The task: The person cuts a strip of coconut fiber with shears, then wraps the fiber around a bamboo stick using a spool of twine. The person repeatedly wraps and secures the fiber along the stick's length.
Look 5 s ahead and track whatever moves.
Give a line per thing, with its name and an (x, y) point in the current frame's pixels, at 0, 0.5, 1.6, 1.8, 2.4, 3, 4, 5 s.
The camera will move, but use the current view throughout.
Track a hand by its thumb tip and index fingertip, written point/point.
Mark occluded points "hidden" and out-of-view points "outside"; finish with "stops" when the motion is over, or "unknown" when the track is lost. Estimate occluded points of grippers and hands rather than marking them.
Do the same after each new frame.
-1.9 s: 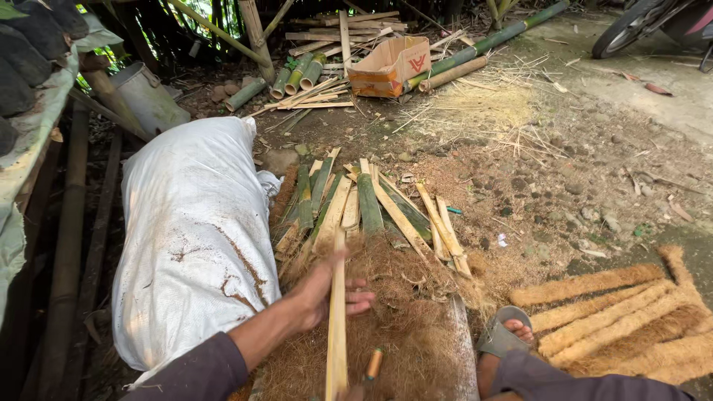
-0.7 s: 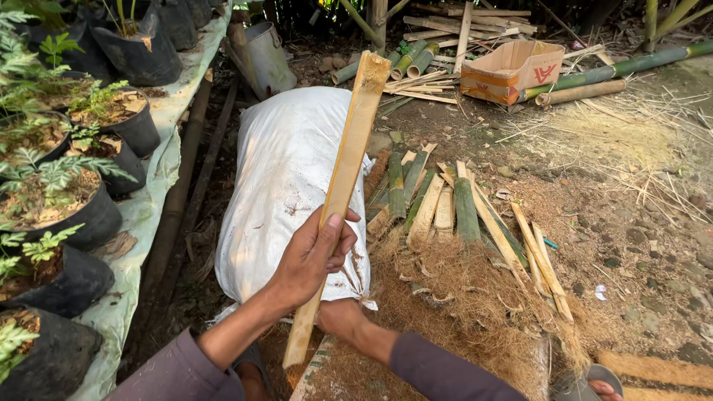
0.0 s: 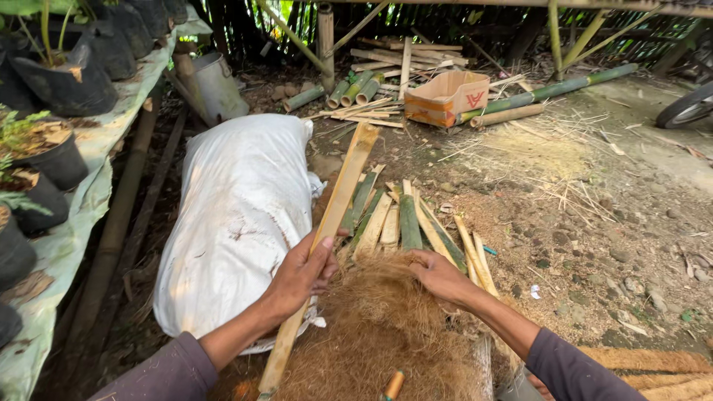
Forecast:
split bamboo stick: (320, 256) (370, 253) (358, 235) (364, 244) (370, 245) (361, 247) (397, 274) (414, 288)
coconut fiber clump: (384, 287) (427, 237) (400, 244) (406, 258) (407, 264) (412, 240) (485, 183) (466, 222)
left hand: (331, 245)/(345, 241) (397, 259)/(393, 254) (386, 242)/(379, 238) (399, 245)/(382, 238) (395, 261)/(386, 260) (393, 268)/(384, 260) (396, 275)/(397, 289) (417, 307)/(415, 310)
right hand: (409, 266)/(396, 260) (446, 215)/(452, 201) (421, 231)/(412, 244) (413, 243)/(409, 239) (411, 252)/(416, 238) (436, 234)/(432, 223) (479, 199)/(480, 187) (478, 227)/(446, 205)

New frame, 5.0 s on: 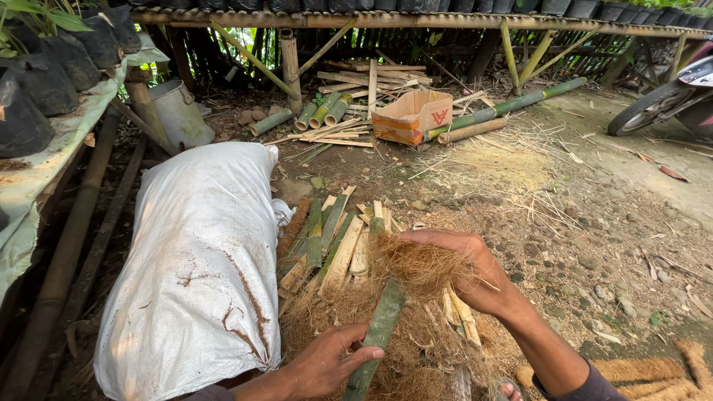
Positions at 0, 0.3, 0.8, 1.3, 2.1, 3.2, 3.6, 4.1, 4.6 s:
split bamboo stick: (378, 331) (367, 333) (364, 329) (358, 335) (336, 342) (352, 336) (341, 328) (329, 334) (363, 337)
coconut fiber clump: (421, 262) (393, 272) (391, 280) (385, 271) (364, 268) (392, 261) (368, 249) (346, 240) (388, 257)
coconut fiber clump: hidden hidden hidden hidden hidden hidden hidden (378, 334) (412, 306)
left hand: (380, 354)/(380, 355) (371, 355)/(373, 355) (382, 253)/(375, 194) (403, 286)/(412, 256) (385, 290)/(396, 279) (403, 278)/(403, 250) (385, 265)/(388, 257) (373, 257)/(367, 255) (415, 293)/(401, 248)
right hand: (432, 270)/(402, 241) (440, 272)/(399, 248) (391, 287)/(378, 259) (389, 297)/(398, 254) outside (198, 372)/(208, 365) outside/(232, 395) (410, 330)/(417, 339) (427, 296)/(424, 282)

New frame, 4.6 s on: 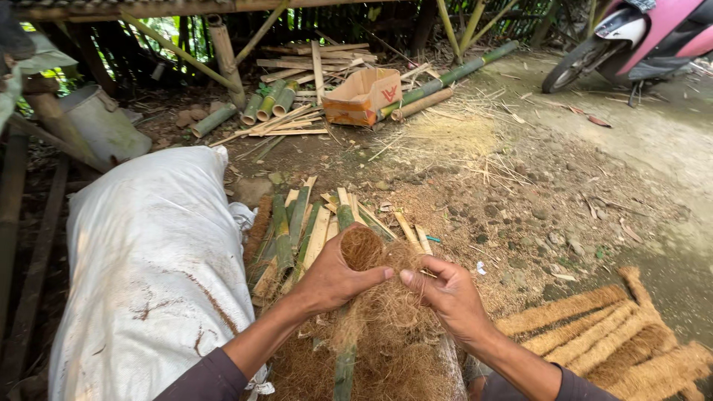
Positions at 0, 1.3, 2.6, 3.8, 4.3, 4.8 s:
split bamboo stick: (349, 332) (347, 329) (341, 339) (355, 343) (374, 326) (361, 342)
coconut fiber clump: (361, 247) (357, 251) (347, 246) (373, 243) (392, 243) (380, 247)
coconut fiber clump: (392, 292) (404, 281) (462, 256) (362, 307) (378, 288) (368, 296)
left hand: (394, 279)/(373, 235) (389, 293)/(358, 227) (373, 268)/(363, 250) (376, 256)/(381, 250) (390, 327)/(366, 295) (381, 321)/(356, 291)
right hand: (406, 279)/(400, 265) (428, 268)/(427, 262) (461, 258)/(465, 237) (355, 297)/(380, 270) (369, 285)/(389, 285) (360, 291)/(388, 311)

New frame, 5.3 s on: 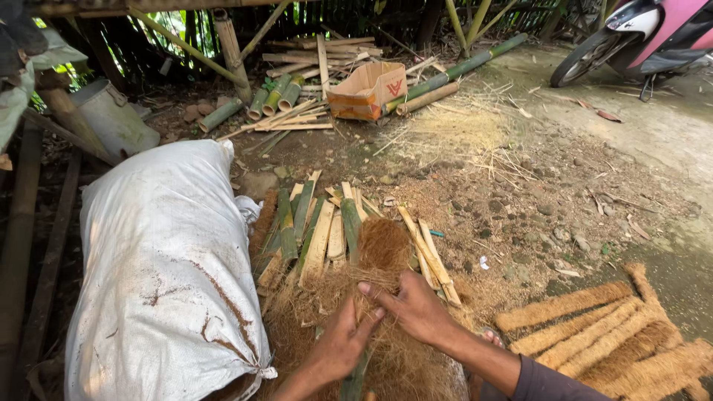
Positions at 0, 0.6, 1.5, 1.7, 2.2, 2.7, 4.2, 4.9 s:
split bamboo stick: (363, 334) (365, 325) (324, 329) (337, 339) (357, 335) (368, 334) (385, 322) (361, 325)
coconut fiber clump: (383, 244) (385, 247) (311, 237) (328, 240) (361, 250) (382, 247) (408, 229) (401, 242)
coconut fiber clump: (370, 284) (387, 286) (336, 292) (335, 287) (364, 284) (377, 285) (392, 265) (380, 279)
left hand: (378, 313)/(372, 302) (410, 291)/(363, 226) (333, 258)/(315, 235) (347, 256)/(324, 235) (381, 279)/(343, 243) (358, 277)/(354, 248) (393, 326)/(376, 290) (377, 312)/(345, 235)
right hand: (368, 291)/(394, 304) (384, 293)/(393, 302) (366, 340)/(377, 300) (335, 360)/(354, 294) (369, 321)/(366, 311) (362, 309)/(379, 312) (388, 265)/(389, 280) (379, 273)/(382, 303)

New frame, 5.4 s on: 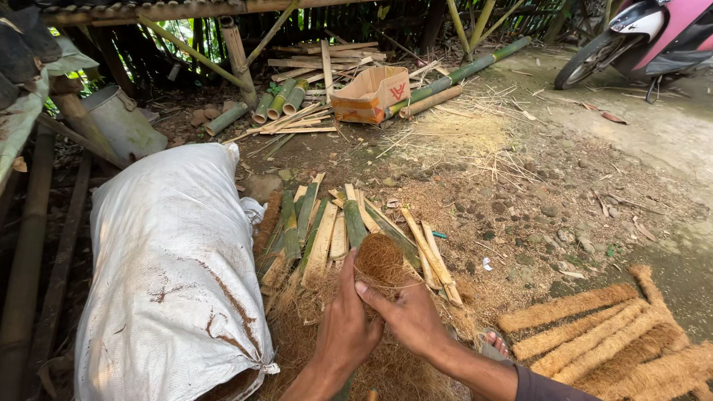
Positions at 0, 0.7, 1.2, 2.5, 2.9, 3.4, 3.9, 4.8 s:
split bamboo stick: (359, 334) (326, 344) (320, 341) (300, 340) (295, 333) (314, 328) (300, 320) (322, 315)
coconut fiber clump: (380, 258) hidden hidden (340, 251) (314, 243) (331, 244) (290, 233) (304, 214)
coconut fiber clump: (373, 292) (374, 304) (374, 313) (327, 283) (308, 278) (324, 281) (294, 268) (309, 245)
coconut fiber clump: hidden hidden hidden (389, 350) (397, 356) (388, 306) (365, 302) (330, 291)
left hand: (372, 309)/(348, 255) (373, 330)/(366, 288) (355, 328)/(357, 308) (334, 297)/(331, 289) (324, 281)/(322, 288) (344, 279)/(318, 279) (322, 264)/(313, 274) (310, 254)/(301, 246)
right hand: (367, 293)/(385, 314) (379, 287)/(387, 282) (379, 287)/(376, 281) outside/(408, 348) (415, 380)/(404, 337) (414, 303)/(404, 285) (371, 298)/(376, 287) (324, 317)/(324, 307)

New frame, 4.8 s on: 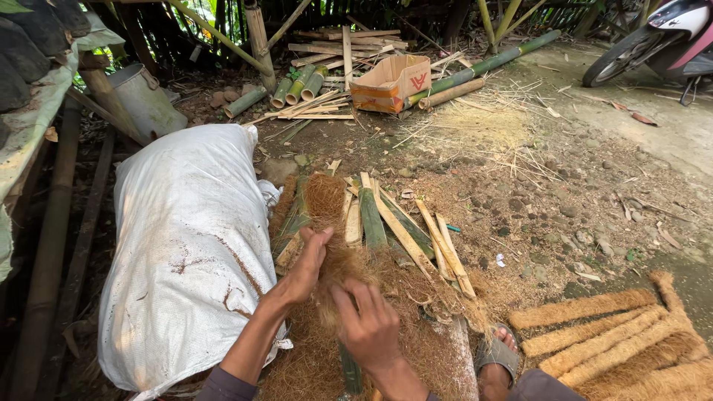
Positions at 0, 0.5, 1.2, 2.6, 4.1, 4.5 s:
split bamboo stick: (338, 295) (340, 297) (343, 299) (371, 295) (335, 289) (337, 280)
coconut fiber clump: (324, 195) (325, 195) (331, 196) (378, 204) (366, 217) (372, 209)
coconut fiber clump: (328, 226) (329, 228) (334, 230) (375, 236) (354, 243) (359, 234)
coconut fiber clump: (345, 273) (352, 286) (361, 288) (373, 266) (344, 270) (345, 261)
left hand: (329, 234)/(319, 227) (336, 262)/(303, 229) (342, 264)/(309, 229) (397, 297)/(349, 262) (350, 288)/(330, 263) (343, 288)/(329, 226)
right hand: (339, 297)/(340, 287) (351, 309)/(372, 269) (350, 311)/(395, 296) (361, 309)/(354, 306) (376, 312)/(377, 290) outside/(365, 387)

